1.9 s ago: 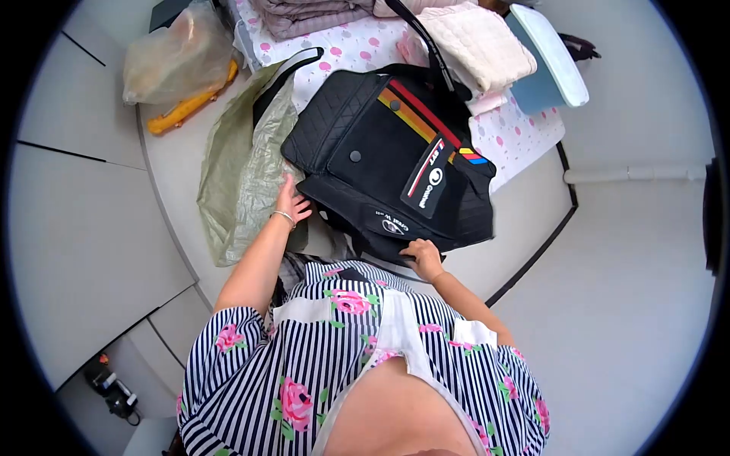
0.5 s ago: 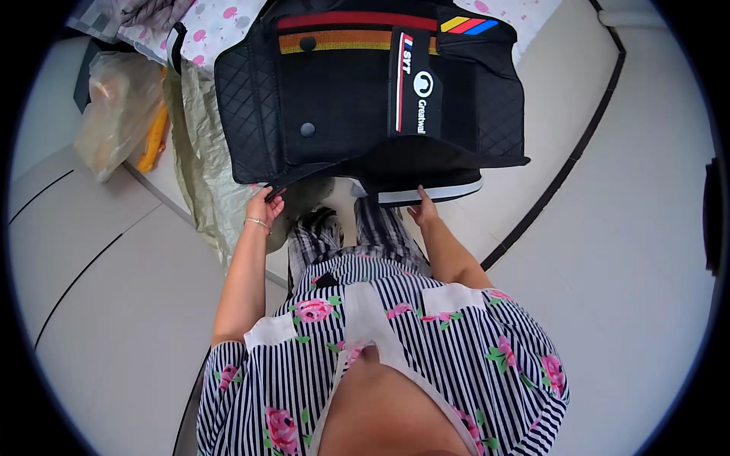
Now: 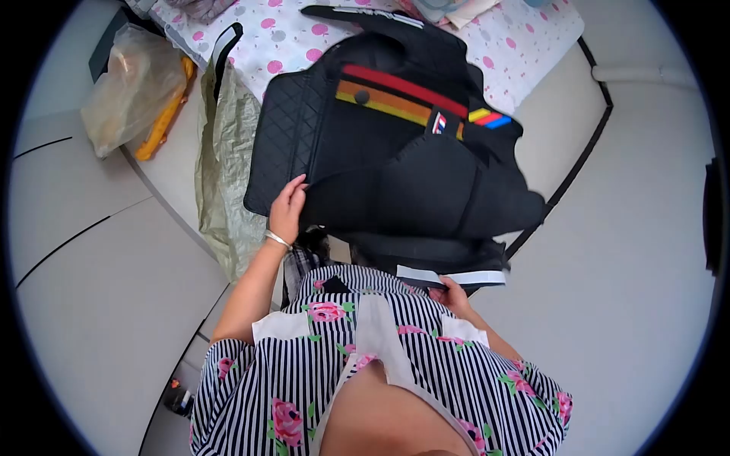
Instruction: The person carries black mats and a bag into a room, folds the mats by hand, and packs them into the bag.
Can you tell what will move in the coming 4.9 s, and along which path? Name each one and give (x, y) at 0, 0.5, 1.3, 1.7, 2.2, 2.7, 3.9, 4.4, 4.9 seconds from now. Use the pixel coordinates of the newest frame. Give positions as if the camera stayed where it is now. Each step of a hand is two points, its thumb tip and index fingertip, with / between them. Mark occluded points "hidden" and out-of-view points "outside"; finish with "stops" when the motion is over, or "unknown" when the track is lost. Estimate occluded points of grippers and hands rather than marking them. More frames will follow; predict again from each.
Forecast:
black car floor mats: (388, 154) (399, 126) (402, 115) (395, 111) (397, 126) (393, 134) (387, 133) (366, 140) (242, 100)
green woven sack: (230, 177) (230, 177) (230, 177) (230, 177) (230, 177) (230, 177) (230, 177) (244, 205) (234, 214)
left hand: (301, 193)/(305, 180) (383, 185)/(375, 154) (413, 172)/(396, 174) (389, 133)/(384, 139) (379, 162)/(379, 159) (379, 157)/(377, 166) (379, 162)/(382, 177) (196, 238)/(182, 246) (200, 235)/(215, 232)
right hand: (441, 276)/(437, 277) (473, 120)/(466, 120) (432, 63)/(459, 28) (431, 44)/(452, 39) (425, 63)/(450, 43) (458, 80)/(458, 77) (444, 98)/(450, 70) (468, 160)/(498, 117) (363, 122)/outside

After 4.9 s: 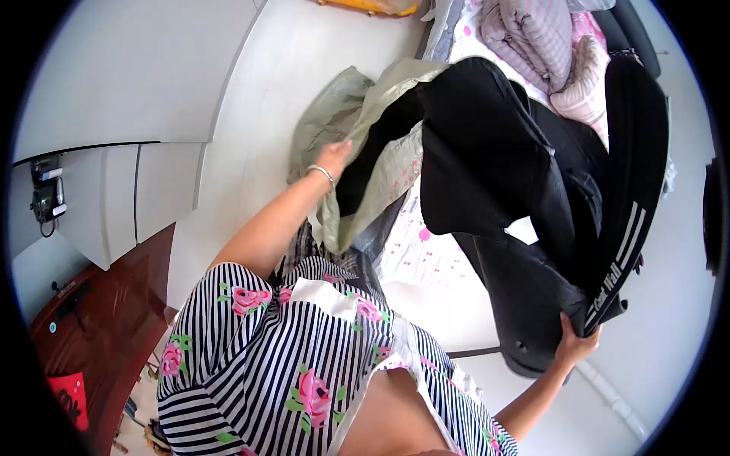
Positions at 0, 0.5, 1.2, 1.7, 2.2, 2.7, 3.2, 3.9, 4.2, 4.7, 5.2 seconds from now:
black car floor mats: (530, 211) (435, 184) (439, 212) (465, 250) (490, 231) (459, 217) (465, 210) (407, 142) (400, 123) (402, 113) (394, 149)
green woven sack: (359, 148) (301, 155) (343, 127) (365, 145) (392, 136) (380, 139) (391, 123) (345, 139) (336, 127) (349, 127) (370, 170)
left hand: (352, 141)/(352, 148) (315, 134)/(325, 135) (388, 156)/(382, 161) (431, 211)/(435, 208) (420, 172)/(430, 172) (414, 179)/(422, 177) (380, 131)/(394, 133) (355, 36)/(362, 39) (363, 24)/(371, 27) (352, 20)/(370, 29) (300, 154)/(294, 150)
right hand: (568, 314)/(592, 311) (511, 258)/(533, 242) (478, 270)/(493, 259) (437, 219)/(451, 204) (406, 208)/(418, 183) (435, 249)/(442, 234) (462, 258)/(477, 244) (415, 204)/(408, 201) (389, 201)/(389, 203) (407, 185)/(407, 186) (466, 181)/(464, 188)

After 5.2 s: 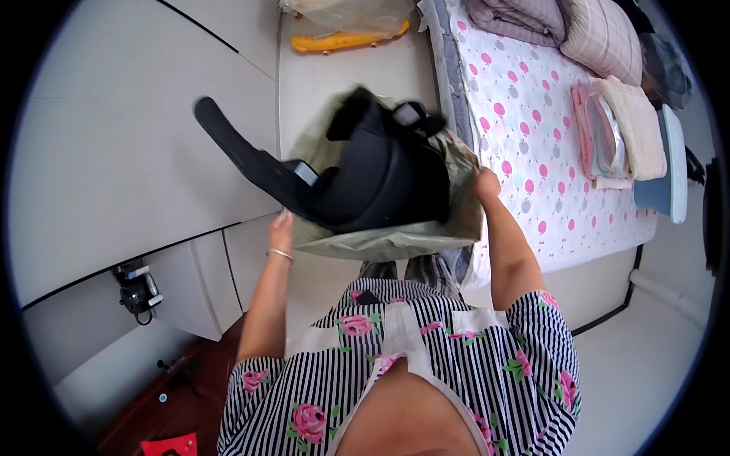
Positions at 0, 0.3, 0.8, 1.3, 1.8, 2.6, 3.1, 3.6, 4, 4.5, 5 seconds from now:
black car floor mats: (374, 171) (376, 173) (394, 193) (409, 193) (403, 194) (403, 179) (392, 158) (413, 149) (408, 149) (431, 153) (434, 155)
green woven sack: (382, 199) (392, 202) (406, 194) (410, 187) (408, 185) (408, 185) (402, 161) (416, 158) (410, 165) (399, 171) (384, 171)
left hand: (288, 210)/(289, 209) (308, 224)/(313, 221) (321, 233)/(328, 227) (322, 219)/(331, 215) (325, 220)/(328, 218) (314, 191)/(312, 191) (318, 188)/(328, 184) (343, 195)/(342, 196) (358, 183)/(363, 179) (392, 198)/(388, 193) (446, 191)/(441, 185)
right hand: (474, 166)/(479, 174) (433, 166)/(449, 160) (426, 206)/(436, 193) (428, 218)/(447, 211) (433, 252)/(434, 231) (500, 186)/(502, 193) (509, 117)/(509, 130) (498, 173)/(503, 180) (476, 164)/(483, 170) (485, 183)/(487, 177) (450, 175)/(439, 196)

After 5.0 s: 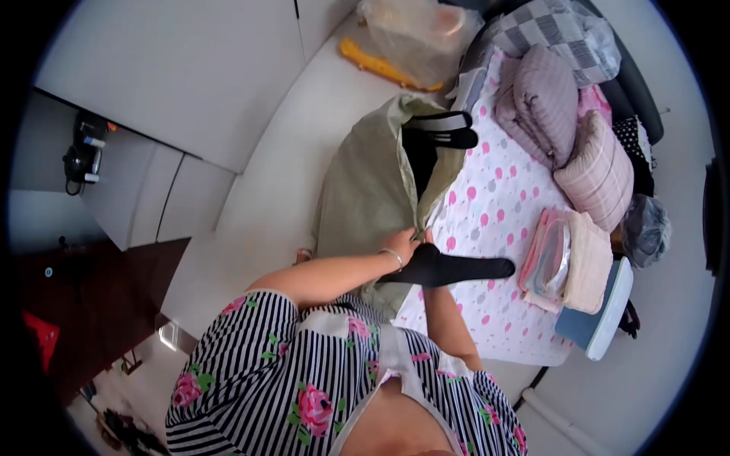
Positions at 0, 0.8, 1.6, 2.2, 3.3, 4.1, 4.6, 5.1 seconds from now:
black car floor mats: (425, 205) (456, 250) (472, 232) (461, 203) hidden hidden hidden hidden
green woven sack: (374, 194) (380, 198) (381, 203) (378, 211) hidden hidden hidden hidden
left hand: (418, 240)/(414, 233) (295, 269)/(298, 269) (228, 281)/(232, 285) (246, 352)/(251, 352) (216, 416)/(220, 413) (193, 412)/(199, 412) (148, 436)/(151, 435) (168, 449)/(169, 448)
right hand: (429, 229)/(412, 241) (434, 182)/(430, 186) (442, 207)/(449, 196) (440, 201)/(444, 193) (175, 336)/(180, 330) (126, 394)/(127, 392) (122, 371)/(123, 367) (108, 401)/(109, 399)

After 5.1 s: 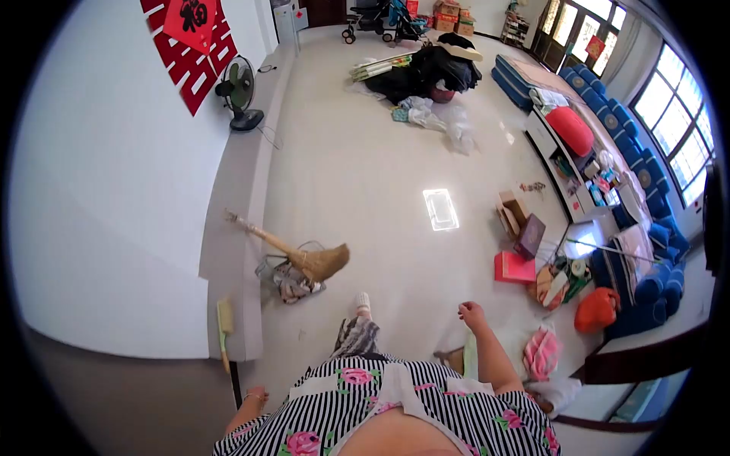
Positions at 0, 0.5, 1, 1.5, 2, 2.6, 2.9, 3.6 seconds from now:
left hand: (267, 382)/(268, 386) (337, 143)/(339, 147) (297, 153)/(298, 158) (300, 63)/(300, 65) (289, 63)/(290, 65) (301, 22)/(301, 24) (307, 27)/(307, 28) (321, 11)/(320, 12)
right hand: (461, 307)/(460, 309) (466, 250)/(468, 258) (414, 96)/(414, 99) (385, 80)/(387, 85) (356, 34)/(358, 37) (359, 35)/(359, 36) (359, 32)/(360, 33) (364, 14)/(365, 16)

